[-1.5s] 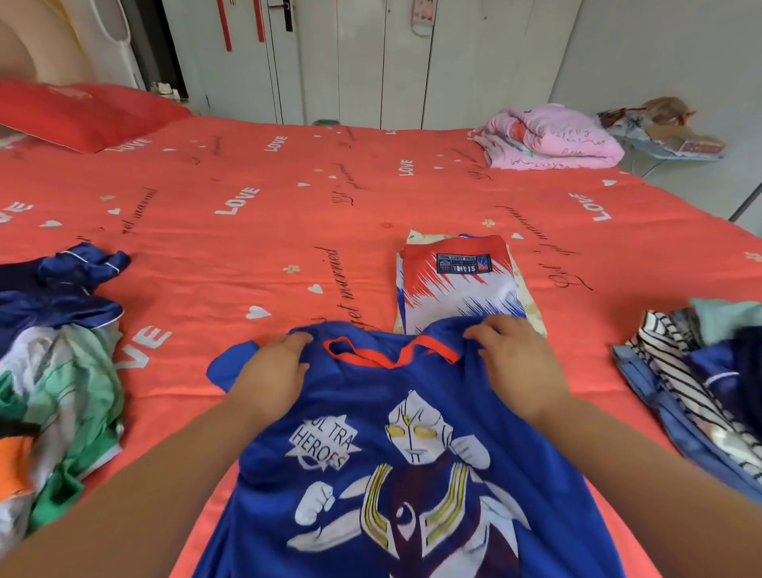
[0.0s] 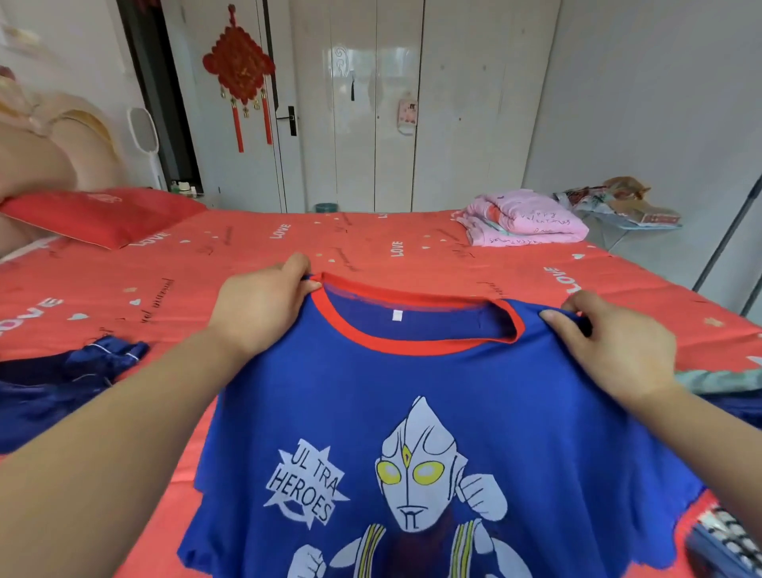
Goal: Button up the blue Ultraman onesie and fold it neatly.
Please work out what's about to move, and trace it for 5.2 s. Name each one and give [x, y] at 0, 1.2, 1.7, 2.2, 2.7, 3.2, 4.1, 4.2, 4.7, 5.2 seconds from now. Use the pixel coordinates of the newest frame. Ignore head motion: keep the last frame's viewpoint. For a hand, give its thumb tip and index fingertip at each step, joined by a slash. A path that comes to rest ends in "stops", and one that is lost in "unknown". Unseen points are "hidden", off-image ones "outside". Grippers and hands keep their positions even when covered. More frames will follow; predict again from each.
blue Ultraman onesie: [417, 465] [408, 506] [421, 490] [427, 496] [401, 514] [410, 547] [384, 481] [373, 480] [326, 499] [394, 514]
left hand: [318, 270]/[300, 264] [505, 439]/[496, 406] [515, 462]/[490, 418] [495, 413]/[485, 400] [426, 440]/[434, 403] [427, 450]/[415, 414] [249, 484]/[249, 496] [256, 488]/[252, 498] [192, 465]/[188, 426] [302, 444]/[314, 421]
right hand: [545, 306]/[565, 314] [554, 456]/[563, 461] [575, 432]/[576, 427] [552, 393]/[558, 374] [495, 535]/[490, 506] [483, 537]/[487, 495] [235, 430]/[254, 422] [234, 447]/[248, 428] [268, 378]/[250, 371] [432, 418]/[414, 401]

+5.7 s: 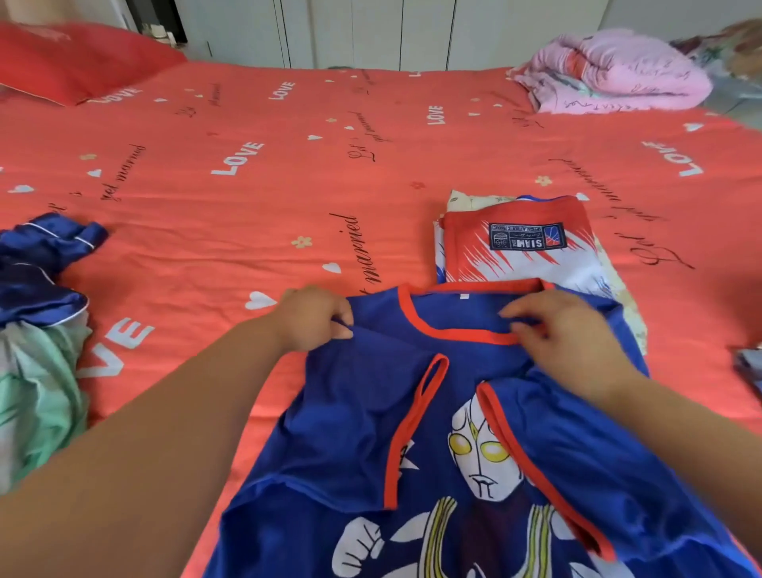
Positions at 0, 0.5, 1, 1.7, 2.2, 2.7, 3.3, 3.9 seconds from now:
blue Ultraman onesie: [470, 459] [453, 461] [461, 469] outside outside outside outside outside
left hand: [347, 328]/[349, 324] [293, 301]/[300, 302] [348, 308]/[338, 281] [306, 333]/[290, 318] outside outside outside/[222, 571] [240, 477]/[242, 475]
right hand: [520, 328]/[502, 315] [349, 487]/[327, 468] [584, 313]/[569, 265] outside outside outside outside outside

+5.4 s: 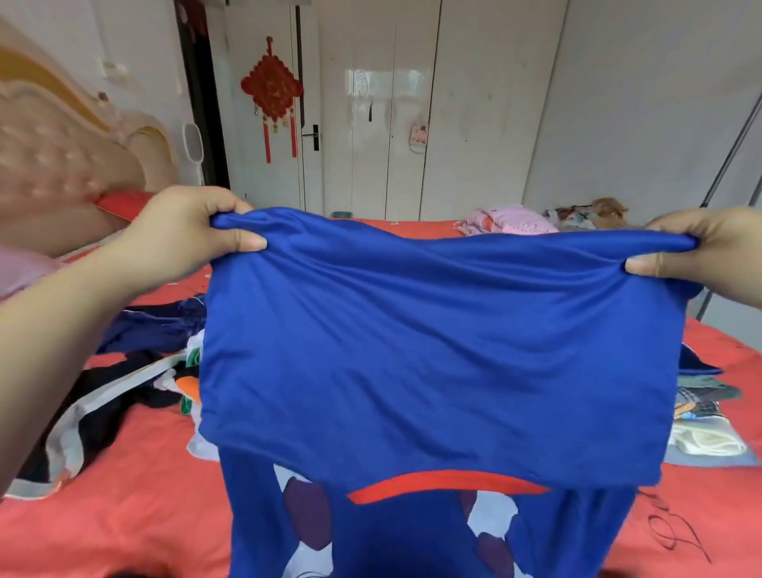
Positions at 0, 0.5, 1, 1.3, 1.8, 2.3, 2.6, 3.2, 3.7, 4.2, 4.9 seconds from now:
blue Ultraman onesie: [435, 393] [410, 338] [401, 354] [401, 386] [398, 436] [391, 440] [394, 453] [394, 453] [394, 453] [385, 443] [367, 423]
left hand: [265, 240]/[266, 231] [315, 212]/[306, 208] [326, 254]/[319, 253] [305, 313]/[308, 308] [262, 455]/[280, 446] [313, 424]/[324, 418] [352, 473]/[340, 469] [338, 400]/[325, 381] [325, 442]/[306, 447] [537, 494]/[486, 446] [409, 413]/[433, 387]
right hand: [624, 258]/[618, 254] [509, 228]/[523, 232] [481, 266]/[489, 269] [495, 327]/[490, 323] [545, 492]/[517, 468] [494, 471]/[464, 451] [445, 476]/[449, 481] [456, 408]/[462, 395] [473, 461]/[479, 472] [502, 441]/[511, 448] [430, 373]/[432, 362]

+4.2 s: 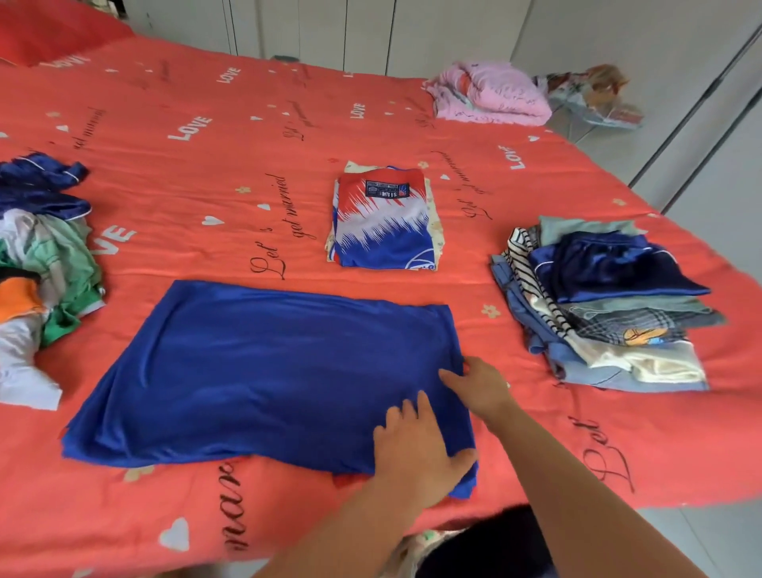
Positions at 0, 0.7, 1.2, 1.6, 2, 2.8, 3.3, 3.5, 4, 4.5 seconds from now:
blue Ultraman onesie: [292, 375] [253, 366] [199, 359] [196, 355] [188, 358] [224, 378] [235, 383] [236, 387] [226, 371] [244, 359]
left hand: [471, 443]/[419, 381] [307, 358]/[347, 321] [118, 378]/[111, 367] [68, 407]/[80, 371] [72, 384]/[74, 389] [184, 313]/[194, 289] [179, 270]/[178, 276] [177, 277]/[178, 270] [174, 340]/[154, 307] [194, 333]/[176, 292]
right hand: [440, 373]/[450, 380] [351, 293]/[354, 279] [208, 357]/[217, 321] [186, 438]/[206, 391] [214, 403]/[216, 409] [266, 303]/[265, 286] [315, 285]/[309, 279] [325, 298]/[320, 293] [257, 339]/[286, 310] [287, 345]/[295, 308]

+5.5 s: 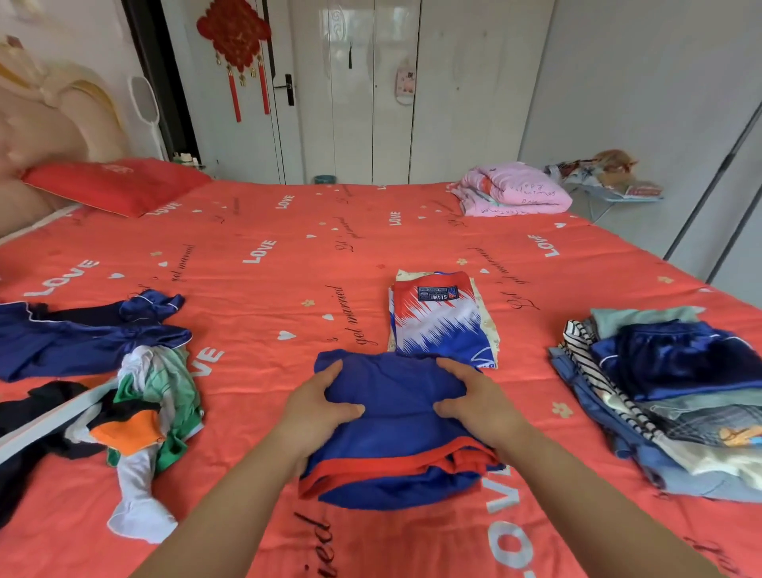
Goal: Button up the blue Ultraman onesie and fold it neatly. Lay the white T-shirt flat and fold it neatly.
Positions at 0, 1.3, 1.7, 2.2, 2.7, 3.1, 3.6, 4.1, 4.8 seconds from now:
blue Ultraman onesie: [393, 423] [441, 312] [431, 314] stops
white and green T-shirt: [161, 405] [161, 405] [161, 405] [161, 405] [161, 405] [185, 405] [310, 456] [384, 524] [399, 536]
left hand: [361, 407]/[342, 357] [441, 335]/[430, 314] [413, 356]/[410, 336] [253, 412]/[252, 392] [103, 468]/[123, 432] [154, 463]/[152, 462] [338, 480]/[343, 470] [324, 500]/[323, 517] [292, 485]/[292, 456]
right hand: [436, 406]/[435, 356] [454, 326]/[452, 315] [441, 360]/[441, 337] [302, 400]/[294, 373] [126, 464]/[165, 400] [202, 434]/[192, 436] [448, 523]/[384, 518] [408, 476]/[417, 446] [443, 442]/[440, 428]

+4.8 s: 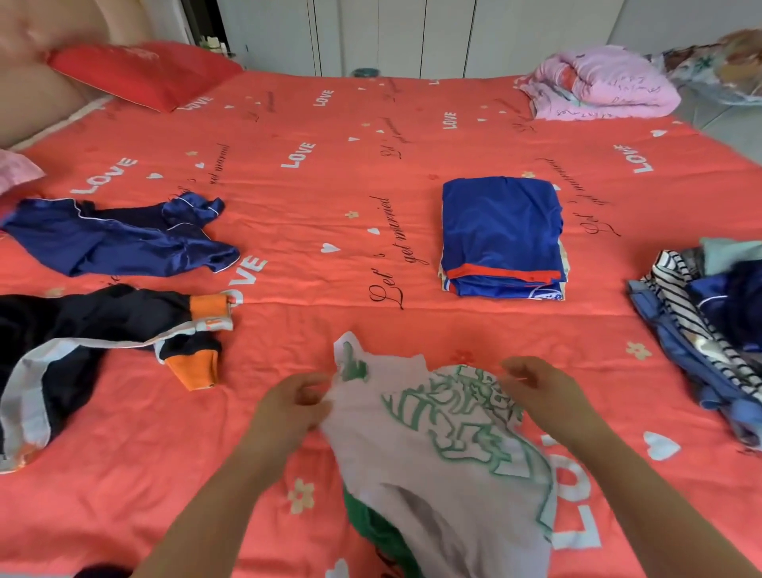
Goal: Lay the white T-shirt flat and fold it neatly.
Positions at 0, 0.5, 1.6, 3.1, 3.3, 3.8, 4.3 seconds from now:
white and green T-shirt: [441, 459] [396, 467] [472, 452] [682, 295] [693, 296] [516, 267] [490, 232]
left hand: [337, 406]/[337, 378] [289, 416]/[273, 399] [427, 375]/[440, 401] [694, 160]/[707, 201] outside/[505, 34] unknown
right hand: [499, 379]/[496, 364] [454, 390]/[460, 387] [512, 328]/[528, 332] unknown

